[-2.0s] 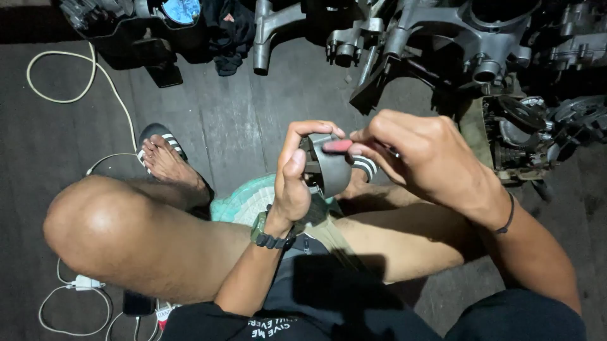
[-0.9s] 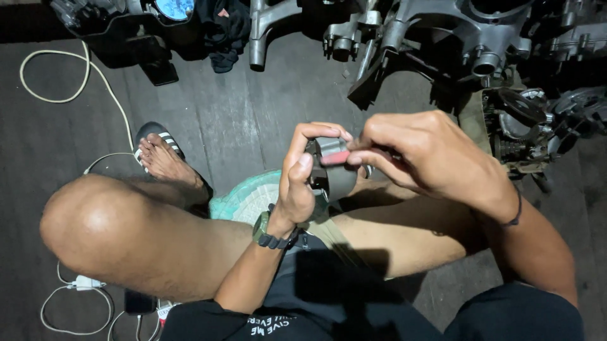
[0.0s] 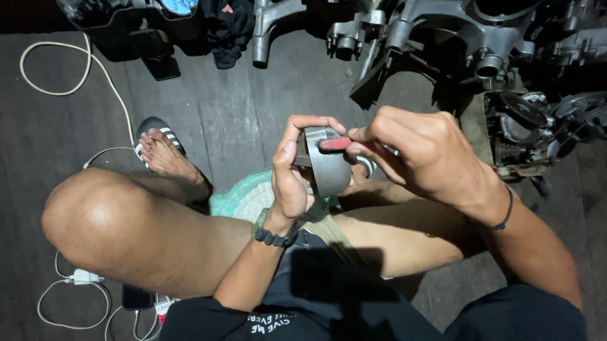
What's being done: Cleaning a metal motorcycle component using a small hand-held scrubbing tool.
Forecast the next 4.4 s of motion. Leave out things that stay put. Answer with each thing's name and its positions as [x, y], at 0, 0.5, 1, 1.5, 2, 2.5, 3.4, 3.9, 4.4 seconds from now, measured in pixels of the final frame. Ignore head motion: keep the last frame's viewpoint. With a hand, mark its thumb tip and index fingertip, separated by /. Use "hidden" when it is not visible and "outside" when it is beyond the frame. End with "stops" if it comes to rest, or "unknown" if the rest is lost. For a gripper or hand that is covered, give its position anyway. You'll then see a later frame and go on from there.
gray domed metal motorcycle part: [327, 162] [318, 154] [323, 154] [332, 164] [329, 165] [309, 145] [293, 145] [283, 149] [299, 142]
small red scrubbing brush: [342, 143] [335, 187] [337, 164] [340, 146] [336, 145] [324, 169] [316, 121] [304, 175] [318, 149]
left hand: [291, 141]/[326, 128] [283, 134]/[316, 121] [293, 138]/[322, 125] [301, 142]/[332, 128] [299, 143]/[330, 130] [275, 128]/[307, 116] [267, 119]/[297, 104] [259, 125]/[295, 116] [280, 116]/[319, 106]
right hand: [351, 149]/[376, 143] [348, 182]/[368, 177] [347, 165]/[370, 157] [348, 149]/[373, 143] [349, 146]/[378, 144] [331, 188]/[359, 165] [326, 131]/[329, 115] [315, 180]/[326, 177] [328, 154]/[337, 145]

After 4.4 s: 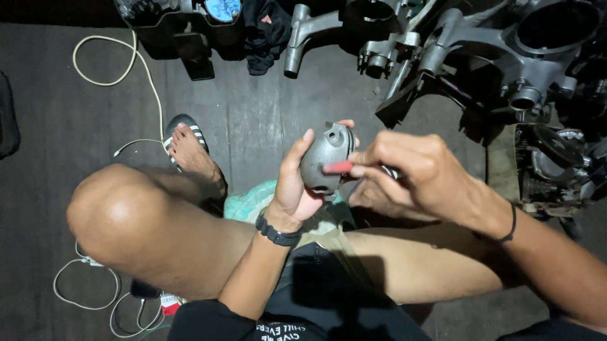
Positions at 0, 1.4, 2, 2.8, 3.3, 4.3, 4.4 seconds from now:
gray domed metal motorcycle part: [326, 158] [327, 165] [324, 162] [326, 163] [334, 168] stops
small red scrubbing brush: [345, 168] [334, 196] [349, 175] [342, 190] [353, 195] [374, 176] [376, 174]
left hand: [311, 131]/[350, 125] [312, 138]/[349, 127] [305, 135]/[346, 126] [308, 135]/[348, 128] [321, 140]/[359, 137] [325, 140]/[361, 136] [327, 141]/[362, 138]
right hand: [355, 174]/[365, 166] [354, 203]/[367, 207] [366, 185]/[379, 191] [371, 184]/[377, 198] [359, 200]/[383, 185] [370, 197]/[392, 163] [370, 189]/[408, 162]

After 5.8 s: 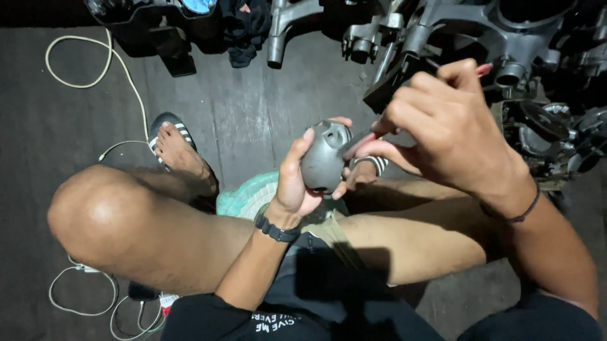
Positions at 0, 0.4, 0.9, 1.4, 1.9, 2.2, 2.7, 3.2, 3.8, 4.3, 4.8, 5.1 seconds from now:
gray domed metal motorcycle part: [324, 157] [327, 154] [325, 155] [325, 154] [321, 143] [323, 142] [318, 136] [307, 135] stops
small red scrubbing brush: [367, 140] [347, 172] [367, 141] [338, 181] [337, 166] [340, 162] [351, 126] [343, 154] [347, 150] [339, 161] [332, 169] [333, 168]
left hand: [313, 132]/[349, 124] [312, 127]/[343, 121] [314, 131]/[346, 123] [312, 131]/[341, 122] [298, 126]/[327, 110] [302, 126]/[325, 108] [294, 127]/[302, 96] [288, 135]/[289, 104] [284, 129]/[288, 102] [287, 133]/[290, 103] [291, 139]/[292, 107] [286, 139]/[290, 107]
right hand: [353, 154]/[396, 132] [346, 192]/[367, 157] [362, 157]/[391, 132] [343, 191]/[371, 172] [347, 181]/[370, 163] [347, 177]/[372, 163] [371, 139]/[365, 123] [360, 174]/[358, 155] [367, 159]/[368, 148] [359, 175]/[351, 155] [343, 189]/[350, 167] [343, 192]/[353, 168]

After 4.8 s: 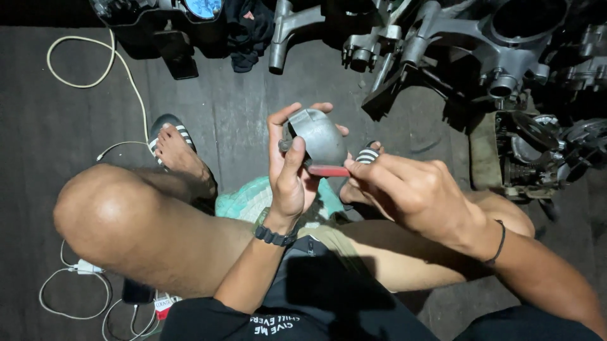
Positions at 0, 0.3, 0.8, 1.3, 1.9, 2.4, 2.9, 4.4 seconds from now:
small red scrubbing brush: [339, 171] [339, 170] [344, 163] [359, 144] [347, 155] [356, 145] [355, 148] [334, 176]
left hand: [301, 140]/[301, 111] [296, 140]/[299, 111] [294, 146]/[304, 115] [296, 147]/[302, 118] [302, 154]/[302, 121] [303, 161]/[297, 127] [310, 169]/[298, 134] [294, 157]/[291, 118]
right hand: [349, 191]/[356, 169] [349, 193]/[358, 170] [357, 184]/[361, 161] [376, 158]/[383, 151] [362, 175]/[370, 161] [371, 158]/[371, 144] [368, 162]/[373, 150] [349, 186]/[349, 172]

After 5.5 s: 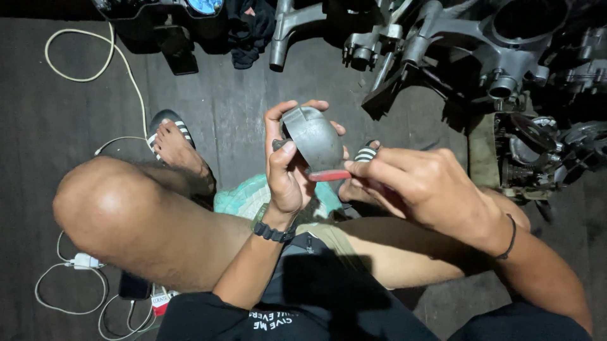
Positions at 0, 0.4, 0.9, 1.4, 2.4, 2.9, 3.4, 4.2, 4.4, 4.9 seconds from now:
gray domed metal motorcycle part: [313, 139] [313, 140] [317, 141] [315, 140] [329, 149] [326, 163] [329, 167] [329, 171] [331, 170] [331, 163]
small red scrubbing brush: [340, 174] [362, 150] [353, 169] [362, 162] [360, 165] [371, 151] [362, 165] [356, 181] [374, 160] [365, 154]
left hand: [293, 144]/[296, 108] [296, 145]/[298, 108] [296, 141]/[304, 108] [294, 139]/[301, 107] [310, 132]/[330, 113] [314, 131]/[350, 134] [320, 133]/[354, 142] [320, 139]/[356, 162] [325, 139]/[356, 146] [313, 128]/[360, 134]
right hand: [356, 188]/[357, 167] [379, 157]/[378, 146] [365, 175]/[374, 156] [371, 175]/[389, 146] [365, 166]/[385, 144] [381, 147]/[399, 131] [369, 157]/[399, 139] [355, 133]/[396, 141] [381, 116]/[413, 122] [380, 108]/[411, 117]

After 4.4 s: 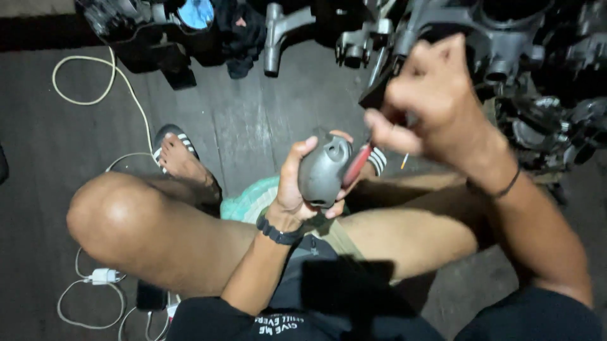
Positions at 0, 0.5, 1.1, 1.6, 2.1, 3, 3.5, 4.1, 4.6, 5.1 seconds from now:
small red scrubbing brush: [362, 156] [355, 152] [358, 165] [360, 163] [351, 170] [340, 189] [361, 152] [355, 162] [345, 172] [354, 150]
left hand: [315, 140]/[347, 144] [302, 130]/[349, 132] [322, 139]/[353, 139] [324, 146]/[355, 146] [327, 143]/[355, 143] [323, 138]/[347, 151] [320, 139]/[352, 143] [321, 141]/[353, 142] [318, 140]/[348, 141] [315, 136]/[348, 137]
right hand: [364, 114]/[397, 117] [365, 106]/[396, 112] [373, 109]/[404, 125] [379, 109]/[407, 123] [360, 118]/[393, 132] [341, 140]/[375, 146] [372, 98]/[406, 115] [366, 109]/[395, 123] [359, 117]/[389, 130] [375, 97]/[400, 112]

